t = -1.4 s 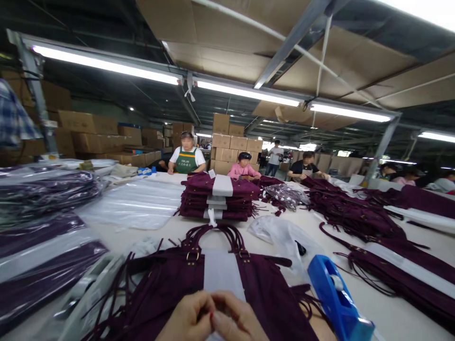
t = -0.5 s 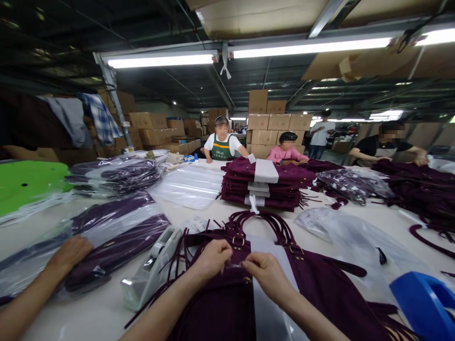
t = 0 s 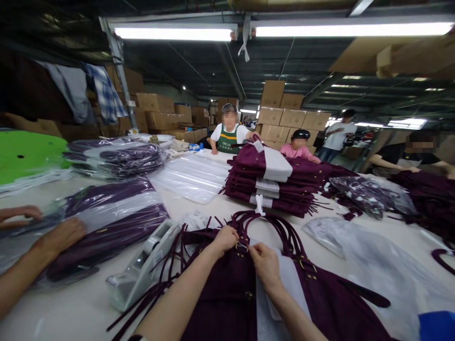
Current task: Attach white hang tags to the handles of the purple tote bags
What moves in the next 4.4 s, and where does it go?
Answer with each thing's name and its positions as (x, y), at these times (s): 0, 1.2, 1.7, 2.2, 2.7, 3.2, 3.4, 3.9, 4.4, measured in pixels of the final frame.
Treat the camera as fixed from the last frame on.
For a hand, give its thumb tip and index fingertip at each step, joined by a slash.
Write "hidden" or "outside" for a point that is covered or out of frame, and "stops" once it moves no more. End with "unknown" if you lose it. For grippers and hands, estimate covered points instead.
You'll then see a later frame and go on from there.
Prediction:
white hang tag in clear sleeve with string: (273, 305) (269, 300) (267, 307) (250, 293) (243, 283) (243, 282) (241, 277) (237, 269) (233, 262)
left hand: (234, 246)/(240, 244) (234, 253)/(238, 253) (235, 252)/(240, 252) (230, 251)/(237, 250) (220, 246)/(226, 246) (225, 245)/(229, 243) (227, 248)/(231, 249) (230, 260)/(229, 261) (236, 295)/(238, 275)
right hand: (249, 246)/(250, 256) (249, 248)/(249, 255) (248, 249)/(248, 256) (248, 258)/(245, 256) (235, 245)/(230, 242) (235, 242)/(231, 244) (239, 258)/(242, 249) (239, 266)/(242, 268) (235, 265)/(239, 264)

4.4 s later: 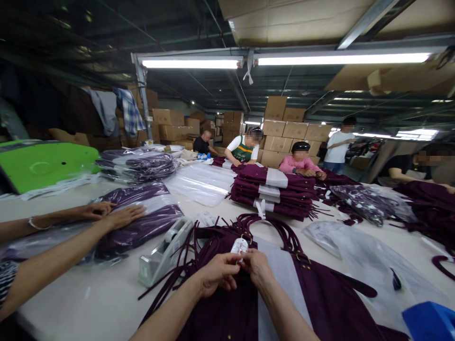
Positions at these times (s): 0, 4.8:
left hand: (242, 270)/(244, 259) (207, 215)/(205, 215)
right hand: (241, 254)/(244, 252) (227, 238)/(223, 238)

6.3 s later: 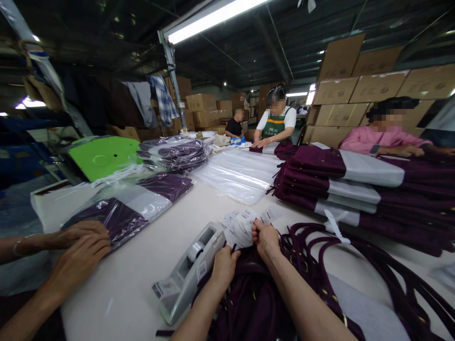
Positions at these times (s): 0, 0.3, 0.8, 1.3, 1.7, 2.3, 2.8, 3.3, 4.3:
white barcode hang tag with loop fastener: (270, 217) (282, 214) (312, 212) (350, 226) (403, 280) (348, 233) (317, 325) (287, 334) (267, 311)
left hand: (237, 250)/(237, 252) (233, 255)/(235, 246) (234, 254)/(236, 246) (226, 247)/(229, 233) (246, 271)/(255, 262) (252, 240)/(251, 218) outside/(279, 338) outside unknown
right hand: (254, 219)/(256, 223) (262, 215)/(265, 221) (289, 205)/(291, 209) (317, 216)/(319, 220) (346, 257)/(353, 267) (316, 243)/(320, 258) outside outside outside

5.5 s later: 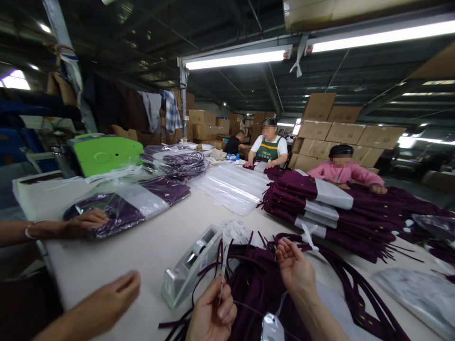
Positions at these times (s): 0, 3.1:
white barcode hang tag with loop fastener: (225, 260) outside
right hand: (288, 240)/(287, 240) outside

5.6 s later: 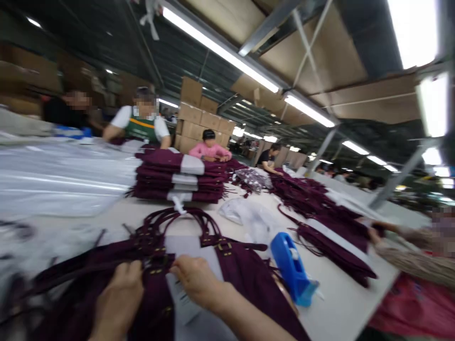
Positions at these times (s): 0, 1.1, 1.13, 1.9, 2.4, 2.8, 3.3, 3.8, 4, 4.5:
white barcode hang tag with loop fastener: (186, 308) (165, 281) (164, 281) (160, 280) (160, 281) (161, 282) (173, 295) (172, 295) (164, 292) (164, 286)
left hand: (161, 263)/(165, 265) (151, 262)/(150, 269) (151, 262)/(151, 268) (161, 266)/(160, 268) (162, 266)/(159, 273) (160, 265)/(158, 274) (152, 267)/(156, 268) (151, 268)/(156, 271) (151, 270)/(155, 273) (146, 273)/(151, 277)
right hand: (171, 270)/(170, 272) (158, 253)/(157, 264) (158, 252)/(158, 263) (159, 255)/(161, 263) (156, 259)/(157, 268) (156, 261)/(155, 266) (160, 255)/(160, 261) (156, 261)/(157, 267) (156, 263)/(157, 269) (154, 263)/(159, 271)

